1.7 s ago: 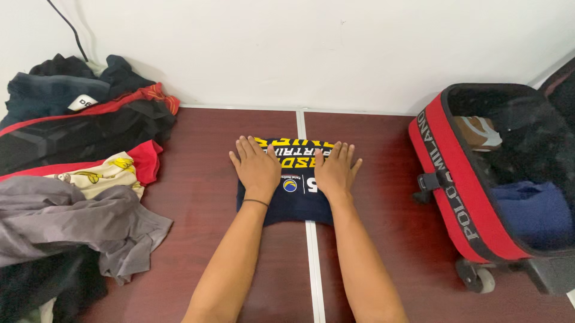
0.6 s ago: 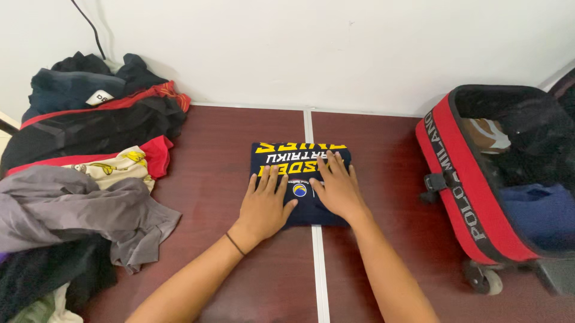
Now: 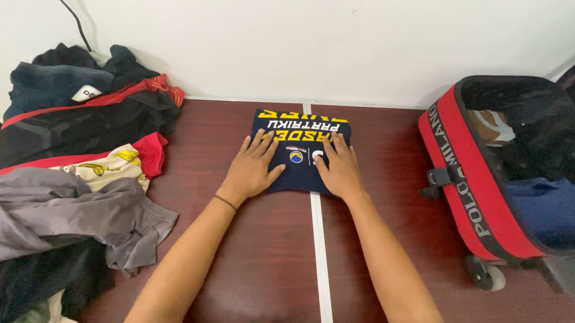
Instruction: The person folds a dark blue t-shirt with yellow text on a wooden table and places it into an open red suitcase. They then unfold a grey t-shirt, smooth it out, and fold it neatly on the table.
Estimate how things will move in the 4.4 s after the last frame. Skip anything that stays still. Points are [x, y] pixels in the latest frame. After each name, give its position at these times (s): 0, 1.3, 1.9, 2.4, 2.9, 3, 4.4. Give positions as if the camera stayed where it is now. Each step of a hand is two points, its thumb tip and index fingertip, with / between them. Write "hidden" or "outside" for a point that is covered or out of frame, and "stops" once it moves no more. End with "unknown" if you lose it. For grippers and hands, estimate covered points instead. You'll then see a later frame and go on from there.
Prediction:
dark blue t-shirt with yellow text: [300, 151] [300, 151] [300, 151] [294, 154] [285, 150] [280, 149] [295, 153]
left hand: [283, 167]/[274, 140] [258, 170]/[256, 155] [279, 188]/[287, 173] [288, 197]/[291, 180] [287, 186]/[281, 175] [281, 182]/[270, 169] [272, 185]/[265, 159]
right hand: [316, 157]/[327, 136] [339, 173]/[345, 154] [318, 188]/[313, 171] [339, 179]/[334, 176] [314, 159]/[310, 143] [312, 164]/[310, 148] [319, 193]/[326, 168]

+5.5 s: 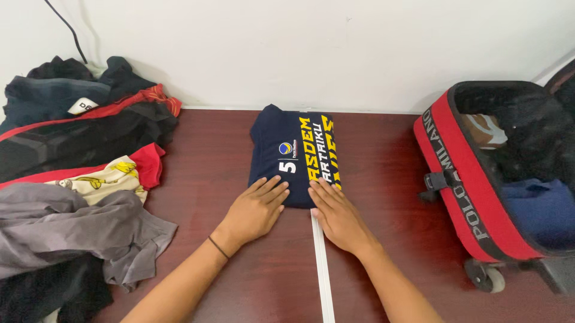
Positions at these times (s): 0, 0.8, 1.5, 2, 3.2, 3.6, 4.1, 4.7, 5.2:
dark blue t-shirt with yellow text: [294, 159] [291, 154] [311, 164] [304, 160] [302, 160] [302, 158] [301, 159] [300, 161] [298, 154]
left hand: [282, 208]/[286, 190] [324, 209]/[326, 193] [276, 185]/[273, 176] [267, 183]/[267, 174] [293, 202]/[289, 175] [264, 180]/[258, 160] [282, 195]/[286, 173] [276, 177]/[273, 159] [286, 197]/[290, 174]
right hand: [313, 210]/[311, 189] [326, 162]/[311, 146] [321, 199]/[320, 185] [311, 195]/[305, 180] [309, 204]/[309, 179] [337, 187]/[343, 163] [316, 196]/[316, 173] [320, 196]/[317, 186] [317, 193]/[317, 177]

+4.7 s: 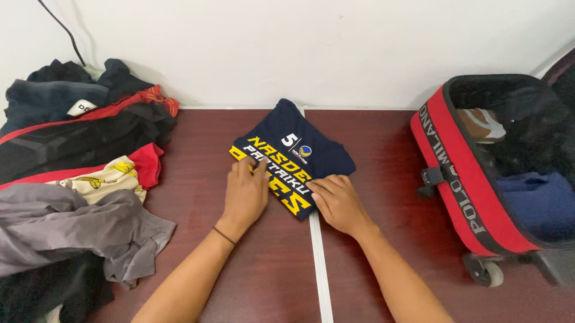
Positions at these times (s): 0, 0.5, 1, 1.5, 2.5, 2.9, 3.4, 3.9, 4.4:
dark blue t-shirt with yellow text: [292, 160] [290, 153] [293, 155] [296, 151] [296, 170] stops
left hand: [269, 176]/[266, 158] [280, 196]/[283, 173] [287, 195]/[273, 166] [279, 184]/[266, 156] [250, 185]/[269, 179] [258, 192]/[267, 178] [259, 169]/[257, 171] [264, 150]/[258, 158] [265, 147]/[259, 150]
right hand: [313, 194]/[310, 185] [310, 191]/[310, 175] [299, 197]/[296, 176] [324, 184]/[326, 163] [348, 195]/[324, 188] [331, 215]/[319, 191] [340, 169]/[329, 169] [342, 166]/[337, 166] [340, 155]/[341, 164]

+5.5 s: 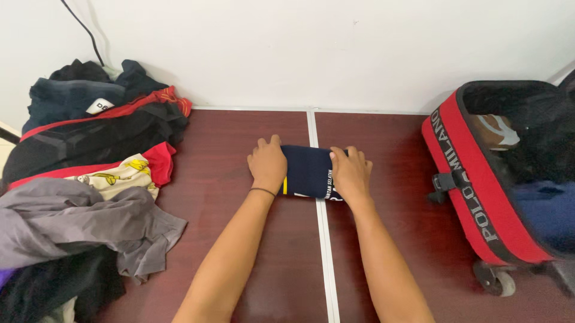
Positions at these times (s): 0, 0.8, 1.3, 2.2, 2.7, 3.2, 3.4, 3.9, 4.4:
dark blue t-shirt with yellow text: [308, 172] [311, 171] [307, 173] [309, 172] [310, 181] [314, 149] [311, 158] [310, 171] [309, 175]
left hand: [276, 149]/[278, 142] [296, 160]/[290, 142] [282, 171]/[277, 148] [286, 169]/[279, 152] [288, 169]/[282, 157] [283, 155]/[283, 143] [282, 163]/[291, 158] [281, 194]/[287, 185] [291, 152]/[293, 141]
right hand: [332, 154]/[333, 148] [328, 161]/[334, 145] [334, 164]/[351, 142] [332, 168]/[351, 147] [330, 177]/[328, 161] [337, 161]/[340, 144] [333, 177]/[325, 151] [335, 194]/[323, 184] [324, 159]/[330, 162]

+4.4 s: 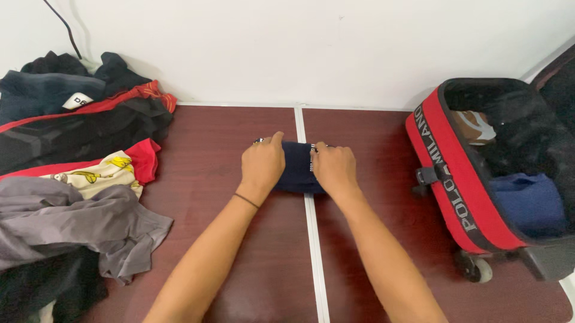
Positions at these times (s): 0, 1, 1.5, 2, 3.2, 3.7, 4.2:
dark blue t-shirt with yellow text: [297, 168] [299, 168] [295, 165] [296, 165] [415, 145] [521, 131] [536, 122]
left hand: [279, 145]/[281, 134] [284, 162]/[265, 137] [286, 156]/[273, 133] [282, 163]/[243, 152] [392, 132]/[373, 122] [503, 113]/[467, 105] [523, 113]/[497, 76]
right hand: [312, 152]/[318, 155] [323, 162]/[330, 146] [300, 159]/[305, 139] [317, 162]/[347, 156] [466, 134]/[466, 124] outside outside

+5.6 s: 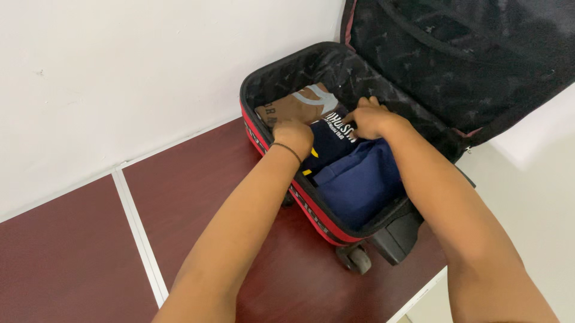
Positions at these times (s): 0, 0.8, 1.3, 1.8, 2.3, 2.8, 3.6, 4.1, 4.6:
left hand: [304, 139]/[301, 133] [303, 173]/[301, 159] [311, 154]/[306, 142] [301, 146]/[299, 142] [291, 163]/[282, 156] [256, 195]/[251, 156] [92, 255]/[89, 218] [8, 322]/[2, 289] outside
right hand: [356, 138]/[345, 121] [356, 145]/[351, 128] [356, 135]/[352, 134] [360, 146]/[354, 143] [329, 176]/[330, 155] [308, 193]/[309, 168] [154, 262]/[159, 215] outside/[72, 277] outside/[8, 285]

